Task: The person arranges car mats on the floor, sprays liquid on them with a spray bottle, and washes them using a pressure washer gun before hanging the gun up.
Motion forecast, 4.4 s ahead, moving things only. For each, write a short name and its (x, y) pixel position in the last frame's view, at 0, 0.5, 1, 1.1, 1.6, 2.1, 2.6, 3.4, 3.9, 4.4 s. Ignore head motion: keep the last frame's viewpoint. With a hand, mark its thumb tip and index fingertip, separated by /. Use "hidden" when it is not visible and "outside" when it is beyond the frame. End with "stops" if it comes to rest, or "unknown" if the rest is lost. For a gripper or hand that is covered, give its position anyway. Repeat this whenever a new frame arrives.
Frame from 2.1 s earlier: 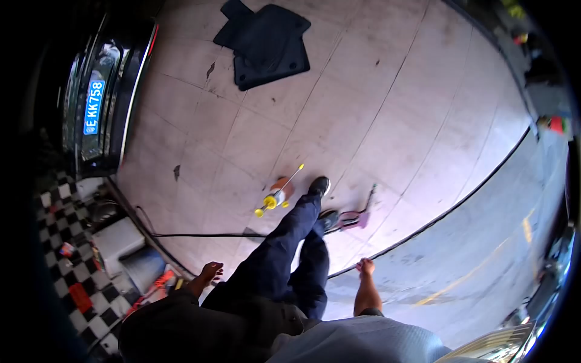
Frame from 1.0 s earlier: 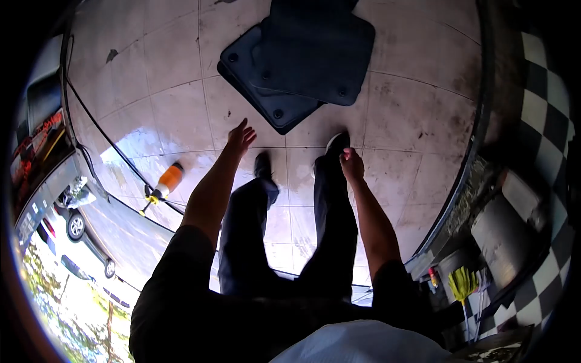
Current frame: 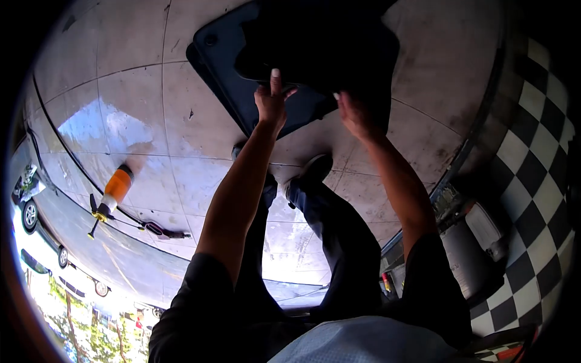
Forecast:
large black car mat: (340, 54) (478, 69) (517, 48) (518, 46) (468, 33) stops
medium black car mat: (281, 45) (318, 35) hidden hidden outside (474, 75) outside stops
small narrow black car mat: hidden outside outside outside outside outside outside outside (388, 11) (436, 36)
medium black car mat: (231, 77) (231, 77) (231, 77) (231, 77) (231, 77) (231, 77) (231, 77) (263, 61) (261, 60) outside
left hand: (278, 72)/(283, 75) outside/(316, 16) unknown

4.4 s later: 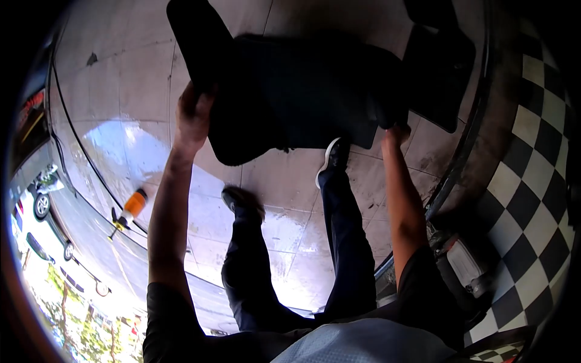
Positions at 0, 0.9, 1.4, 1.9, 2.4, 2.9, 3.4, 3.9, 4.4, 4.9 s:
small narrow black car mat: (389, 89) (438, 135) (511, 155) (437, 90) (364, 67) stops
medium black car mat: (202, 45) (304, 4) stops
large black car mat: (290, 95) (355, 100) (294, 186) (188, 220) (211, 142) (220, 133) (222, 100) stops
pump spray bottle with yellow top: (133, 208) (133, 208) (133, 208) (133, 208) (133, 208) (133, 208) (133, 208) (133, 207) (149, 195) (197, 222)
left hand: (213, 87)/(218, 79) (362, 169)/(378, 173) (252, 221)/(249, 209) (167, 284)/(157, 259) (120, 253)/(115, 228) (101, 241)/(100, 228) (136, 231)/(138, 239) (121, 219)/(121, 223) (135, 222)/(126, 213) (138, 259)/(137, 256)
right hand: (397, 118)/(395, 119) (448, 157)/(445, 147) (529, 175)/(525, 174) (493, 134)/(496, 122) (317, 171)/(296, 170) (224, 86)/(237, 65) (260, 171)/(264, 157) (159, 189)/(156, 179) (144, 212)/(144, 206) (193, 242)/(198, 235)

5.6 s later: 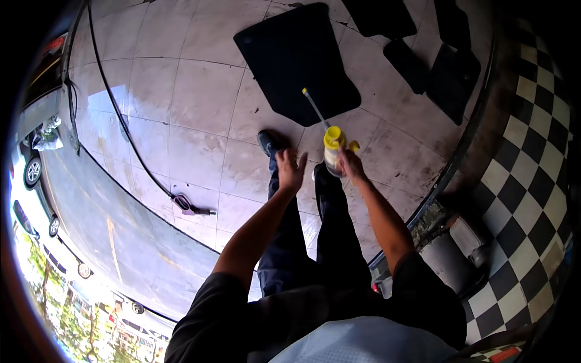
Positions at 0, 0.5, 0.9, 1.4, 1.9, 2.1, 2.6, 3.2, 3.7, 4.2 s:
pump spray bottle with yellow top: (336, 152) (321, 110) (338, 158) (364, 175) (416, 150) (417, 137) (423, 55) (452, 117) (467, 134) (459, 137)
left hand: (304, 157)/(294, 153) (216, 213)/(212, 214) (219, 215)/(216, 216) (244, 241)/(239, 241) (285, 228)/(278, 229) (312, 214)/(306, 214) (341, 224)/(335, 228) (387, 194)/(380, 196) (411, 152)/(403, 152) (498, 130)/(494, 120)
right hand: (339, 148)/(339, 161) (318, 105)/(320, 113) (337, 151)/(338, 161) (376, 174)/(373, 178) (434, 141)/(426, 147) (431, 129)/(425, 135) (444, 49)/(437, 52) (468, 112)/(463, 116) (484, 131)/(479, 134) (477, 136)/(470, 138)

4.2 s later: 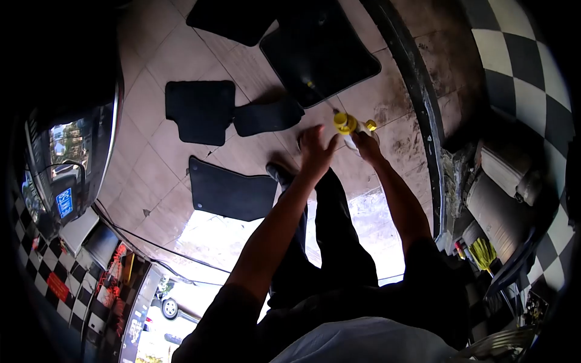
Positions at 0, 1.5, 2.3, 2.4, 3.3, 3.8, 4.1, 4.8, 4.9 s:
pump spray bottle with yellow top: (355, 133) (359, 147) (317, 83) (299, 67) (276, 91) (266, 238) (267, 317) (158, 308) (146, 305)
left hand: (336, 137)/(323, 127) (236, 217)/(230, 215) (257, 268)/(255, 267) (268, 273)/(267, 273) (321, 296)/(320, 296) (319, 303)/(323, 302) (260, 323)/(260, 322) (233, 316)/(236, 314) (219, 314)/(222, 313)
right hand: (354, 133)/(356, 136) (348, 154)/(352, 153) (330, 63)/(329, 75) (305, 53)/(311, 64) (282, 60)/(290, 70) (289, 186)/(293, 179) (270, 282)/(278, 275) (162, 282)/(161, 279) (149, 279)/(149, 277)

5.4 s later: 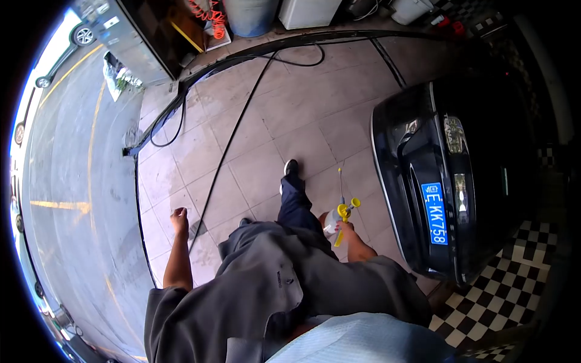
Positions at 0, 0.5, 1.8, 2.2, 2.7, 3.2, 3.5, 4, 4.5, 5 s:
pump spray bottle with yellow top: (335, 219) (361, 123) (339, 7) (337, 7) hidden hidden hidden hidden hidden hidden
purple pressure washer gun: (190, 304) (190, 304) (190, 304) (190, 304) (190, 304) (190, 304) (190, 304) (190, 304) (190, 304) (148, 331)
black pressure washer hose: (229, 145) (229, 145) (229, 145) (229, 145) (229, 145) (229, 145) (229, 145) (229, 145) (229, 145) (151, 333)
left hand: (185, 211)/(184, 212) (242, 142)/(239, 145) (351, 61)/(352, 65) (345, 82)/(346, 86) (312, 119)/(313, 121) (286, 142)/(288, 141) (257, 198)/(260, 196) (229, 313)/(231, 311) (253, 321)/(254, 319) outside
right hand: (336, 221)/(337, 222) (356, 140)/(356, 143) (344, 19)/(344, 16) (358, 31)/(360, 31) (296, 20)/(297, 22) (132, 140)/(133, 140) (128, 234)/(128, 235) (158, 254)/(157, 249) (196, 306)/(193, 304) (159, 336)/(159, 333)

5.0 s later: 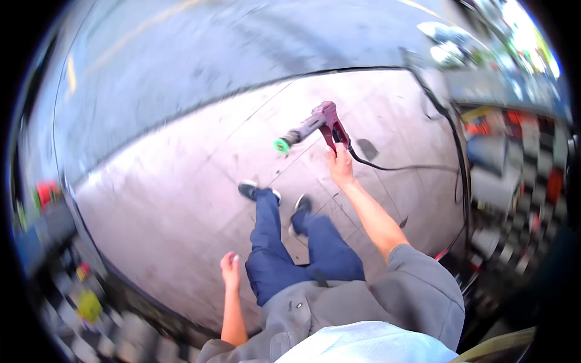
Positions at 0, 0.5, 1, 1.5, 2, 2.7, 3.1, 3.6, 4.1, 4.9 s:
purple pressure washer gun: (325, 123) outside hidden outside outside outside (251, 328) (287, 357) (325, 343) (327, 360)
black pressure washer hose: (404, 168) (453, 306) (337, 321) hidden (134, 288) (142, 188) (136, 148) (193, 233) (241, 270) (309, 279)
left hand: (241, 261)/(238, 256) (414, 340)/(434, 335) (335, 325)/(343, 313) (35, 257)/(38, 257) (185, 341)/(180, 333) (136, 213)/(138, 197) (140, 169)/(134, 157) (200, 248)/(192, 237) (244, 280)/(239, 271) (304, 287)/(304, 282)
right hand: (328, 152)/(332, 152) outside outside outside outside outside (242, 331)/(242, 333) (282, 356)/(276, 355) (311, 345)/(307, 343) (327, 360)/(315, 358)

